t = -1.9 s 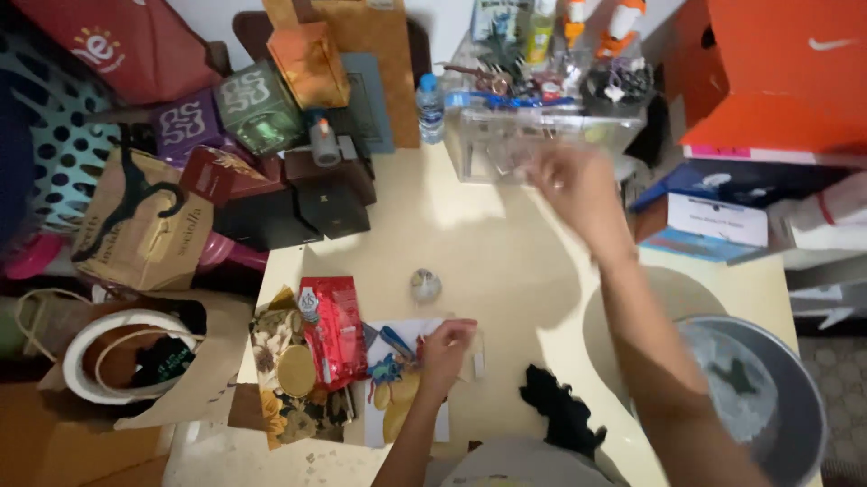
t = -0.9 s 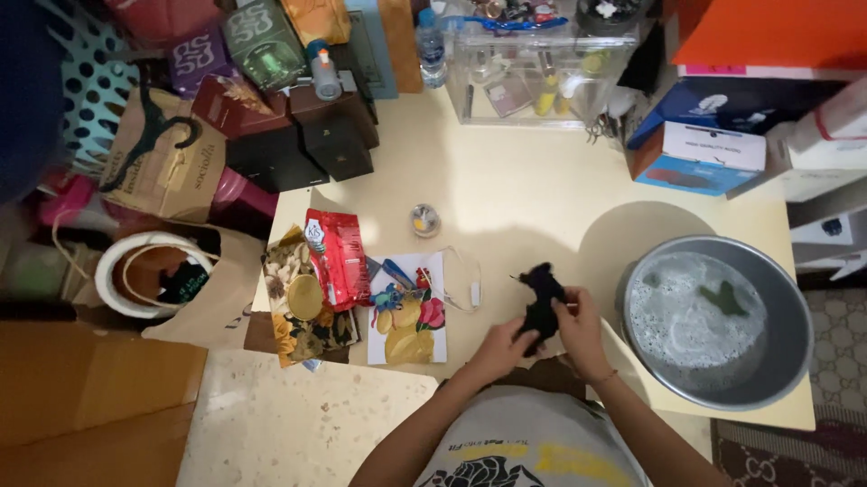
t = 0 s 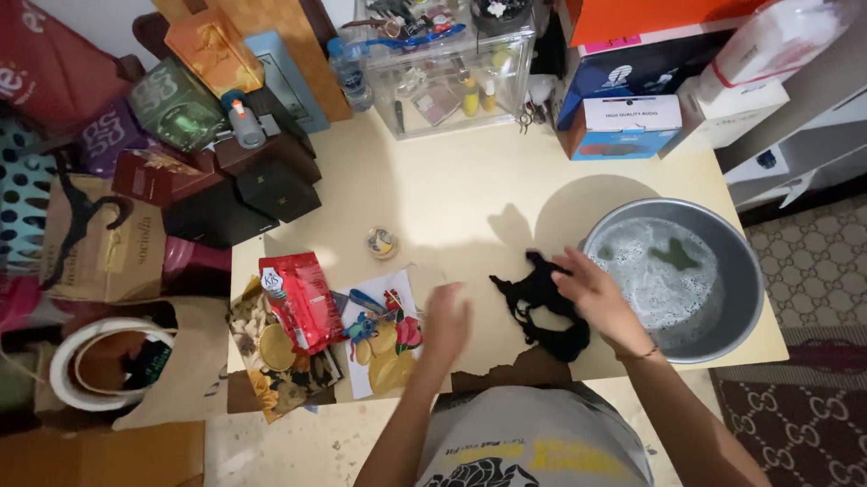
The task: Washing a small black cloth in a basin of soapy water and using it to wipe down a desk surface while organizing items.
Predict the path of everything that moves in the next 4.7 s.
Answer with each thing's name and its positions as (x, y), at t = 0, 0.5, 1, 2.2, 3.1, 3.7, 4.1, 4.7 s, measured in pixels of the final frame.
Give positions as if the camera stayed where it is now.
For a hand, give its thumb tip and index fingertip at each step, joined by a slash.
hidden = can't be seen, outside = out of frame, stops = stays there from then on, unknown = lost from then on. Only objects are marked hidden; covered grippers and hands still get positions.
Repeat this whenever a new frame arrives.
small black cloth: (545, 306) (543, 282) (537, 181) (468, 234) (522, 279) (346, 180) (365, 159) (373, 161)
thin white stick: hidden (625, 289) (630, 265) (610, 296) (573, 290) (530, 259) hidden hidden
left hand: (472, 306)/(467, 290) (563, 303)/(571, 258) (540, 190)/(541, 146) (507, 279)/(483, 283) (509, 275)/(525, 260) (370, 179)/(346, 159) (384, 171)/(387, 153) (389, 159)/(387, 139)
right hand: (564, 275)/(566, 250) (616, 295)/(623, 278) (621, 271)/(627, 256) (605, 306)/(602, 291) (587, 304)/(585, 294) (534, 269)/(533, 258) (486, 259)/(485, 252) (334, 83)/(329, 65)

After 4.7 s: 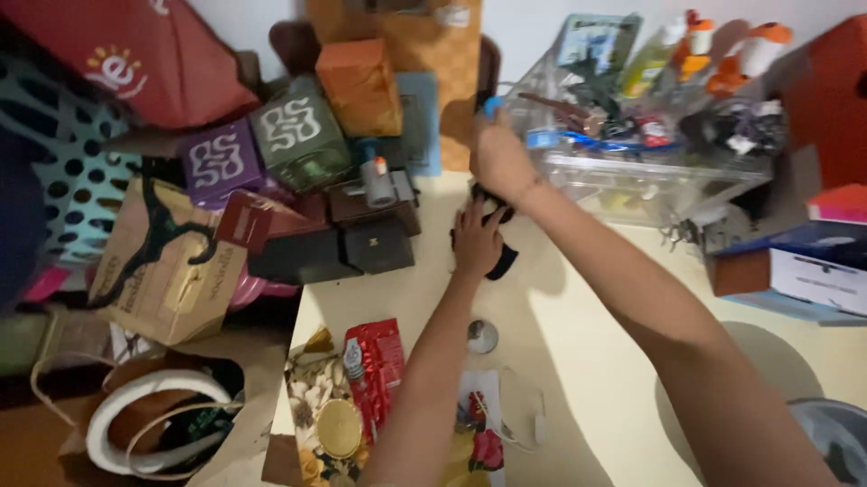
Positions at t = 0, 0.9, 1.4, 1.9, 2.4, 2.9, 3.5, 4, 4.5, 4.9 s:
small black cloth: (488, 237) (487, 211) (488, 185) (496, 166) (476, 198) (487, 192) (493, 158) (509, 182) (492, 244) (483, 185)
small clear water bottle with blue cap: (489, 124) (498, 227) (614, 255) (619, 250) stops
left hand: (497, 231)/(500, 209) (500, 231)/(487, 202) (488, 186)/(489, 162) (516, 167)/(510, 145) (495, 197)/(487, 185) (509, 192)/(489, 168) (498, 170)/(506, 146) (501, 193)/(516, 176) (474, 259)/(480, 237) (459, 246)/(458, 241)
right hand: (480, 151)/(481, 130) (509, 223)/(529, 204) (620, 253)/(642, 236) (625, 244)/(649, 228) (626, 249)/(652, 232) (611, 276)/(648, 241) (546, 304)/(559, 276) (528, 289)/(531, 268) (482, 260)/(491, 241) (484, 201)/(485, 181)

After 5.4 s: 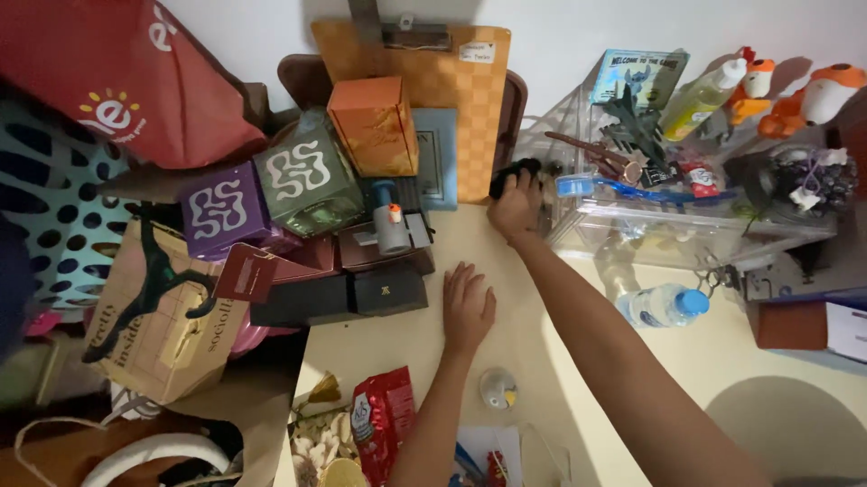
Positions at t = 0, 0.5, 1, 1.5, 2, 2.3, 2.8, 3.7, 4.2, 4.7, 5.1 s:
small black cloth: (513, 177) (500, 264) (515, 180) (505, 194) (505, 253) (499, 281) (513, 177) (501, 292) (518, 170) (510, 207) (504, 303)
left hand: (490, 289)/(482, 278) (486, 294)/(480, 276) (488, 290)/(481, 275) (485, 290)/(480, 278) (483, 291)/(477, 275) (478, 288)/(476, 273) stops
right hand: (490, 199)/(512, 177) (492, 281)/(501, 267) (500, 196)/(529, 171) (502, 212)/(499, 188) (500, 277)/(505, 259) (505, 286)/(506, 270) (505, 193)/(514, 169) (503, 308)/(506, 287) (492, 187)/(519, 157) (512, 226)/(516, 203) (518, 310)/(512, 289)

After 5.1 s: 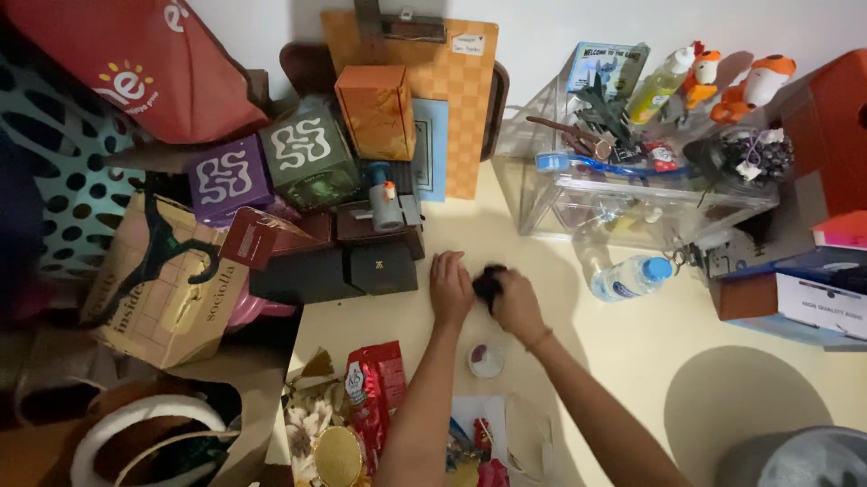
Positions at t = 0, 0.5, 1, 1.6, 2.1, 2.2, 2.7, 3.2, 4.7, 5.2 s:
small black cloth: (488, 284) (502, 164) (501, 174) (492, 237) (501, 202) (506, 173) (504, 210) (513, 277) (480, 260) (445, 247)
left hand: (458, 266)/(460, 255) (463, 263)/(464, 254) (465, 266)/(467, 258) (462, 266)/(464, 257) (461, 265)/(460, 253) (462, 263)/(461, 252) (462, 262)/(463, 252) (471, 264)/(468, 253) (446, 277)/(450, 268) (434, 284)/(438, 272)
right hand: (500, 290)/(495, 270) (493, 183)/(503, 165) (490, 183)/(497, 164) (492, 253)/(495, 236) (498, 216)/(504, 200) (495, 193)/(510, 174) (498, 226)/(507, 208) (524, 298)/(521, 269) (480, 269)/(469, 247) (449, 264)/(431, 247)

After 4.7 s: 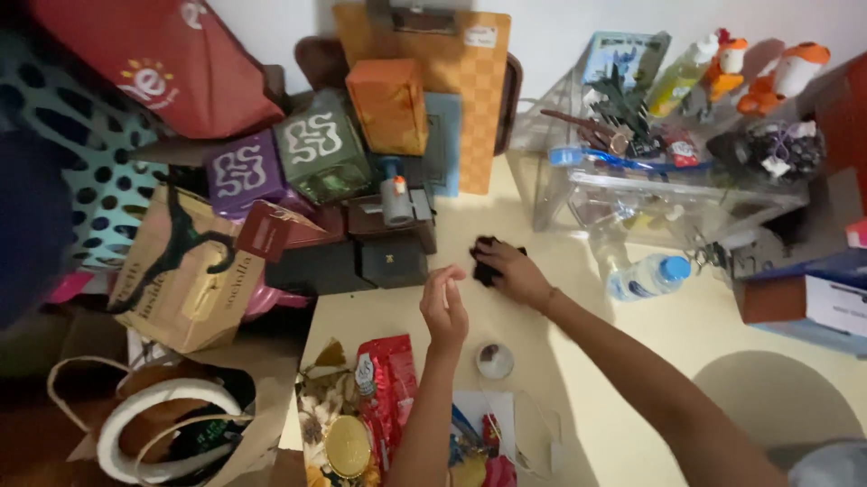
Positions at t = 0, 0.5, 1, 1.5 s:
small black cloth: (489, 260) (454, 245) (538, 330) (617, 448)
left hand: (450, 278)/(455, 269) (437, 285)/(443, 272) (441, 295)/(449, 283) (507, 345)/(515, 331)
right hand: (489, 269)/(478, 246) (457, 262)/(440, 245) (550, 350)/(523, 336) (634, 449)/(604, 427)

